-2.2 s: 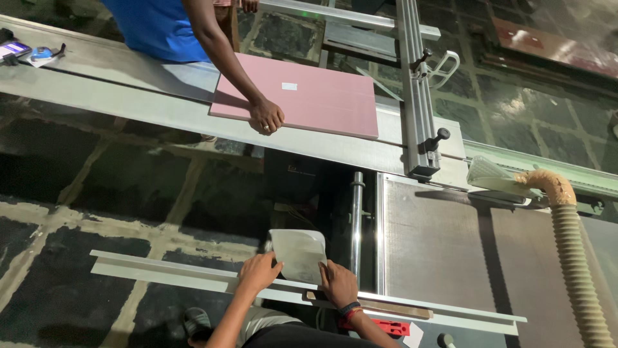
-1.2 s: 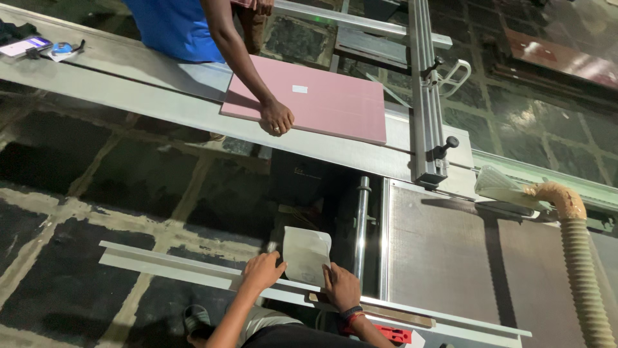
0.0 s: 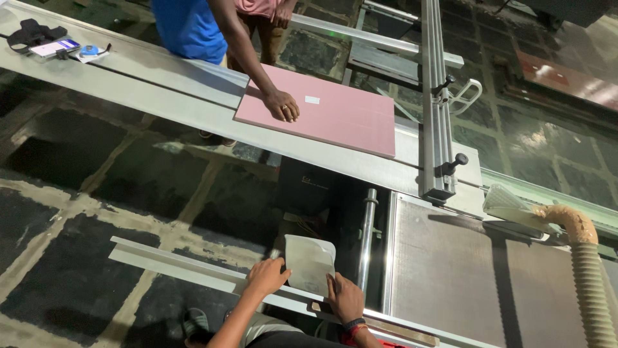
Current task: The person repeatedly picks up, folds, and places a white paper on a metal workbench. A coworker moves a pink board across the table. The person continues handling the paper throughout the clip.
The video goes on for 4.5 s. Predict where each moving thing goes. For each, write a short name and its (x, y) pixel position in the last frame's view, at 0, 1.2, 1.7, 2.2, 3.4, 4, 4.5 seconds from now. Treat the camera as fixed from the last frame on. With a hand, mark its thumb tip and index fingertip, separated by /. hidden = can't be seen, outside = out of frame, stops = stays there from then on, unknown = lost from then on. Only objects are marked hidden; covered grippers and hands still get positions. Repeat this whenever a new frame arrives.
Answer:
white paper sheet: (310, 263) (313, 264) (313, 266) (308, 270) (304, 272) (300, 274) (300, 275)
left hand: (290, 272)/(281, 268) (290, 272)/(281, 265) (289, 273)/(281, 264) (284, 283)/(275, 276) stops
right hand: (329, 277)/(333, 280) (330, 279)/(333, 280) (329, 279)/(335, 284) (325, 285)/(331, 292) (321, 289)/(328, 296) stops

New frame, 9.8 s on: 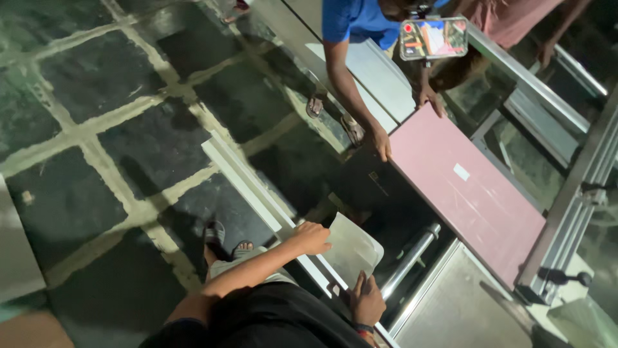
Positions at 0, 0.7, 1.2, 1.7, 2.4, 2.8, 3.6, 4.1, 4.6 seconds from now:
left hand: (329, 247)/(321, 240) (331, 248)/(325, 239) (332, 251)/(325, 243) (316, 246)/(312, 233) (314, 249)/(310, 236) (312, 248)/(307, 235) (316, 251)/(310, 239) (313, 253)/(305, 245) (314, 252)/(304, 244)
right hand: (362, 274)/(363, 282) (362, 273)/(364, 279) (362, 278)/(363, 289) (350, 270)/(351, 280) (350, 274)/(350, 282) (348, 274)/(348, 283) (347, 274)/(348, 285) (350, 271)/(350, 282) (353, 269)/(351, 278)

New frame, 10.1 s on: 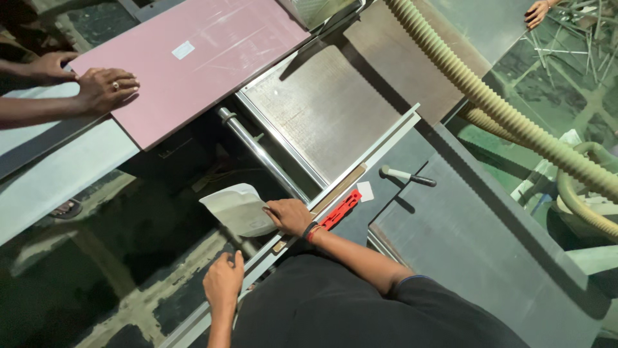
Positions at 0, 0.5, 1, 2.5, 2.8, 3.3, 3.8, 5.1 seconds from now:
white paper sheet: (238, 210) (236, 214) (239, 212) (223, 226) (171, 255) (198, 243) stops
left hand: (238, 253)/(230, 258) (237, 253)/(230, 257) (238, 252)/(231, 257) (208, 252)/(204, 254) (181, 262)/(179, 283) (213, 258)/(210, 268) stops
right hand: (264, 210)/(270, 211) (263, 208)/(269, 210) (265, 208)/(271, 209) (294, 146)/(280, 138) (286, 150)/(287, 119) (261, 212)/(262, 208) stops

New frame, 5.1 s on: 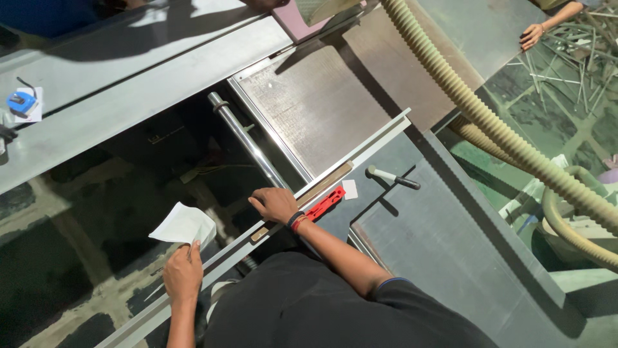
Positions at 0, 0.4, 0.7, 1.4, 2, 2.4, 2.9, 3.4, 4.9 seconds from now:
right hand: (250, 199)/(254, 198) (267, 160)/(287, 130) (286, 126)/(316, 96) (275, 137)/(282, 123) (253, 189)/(267, 196) (254, 191)/(262, 194) stops

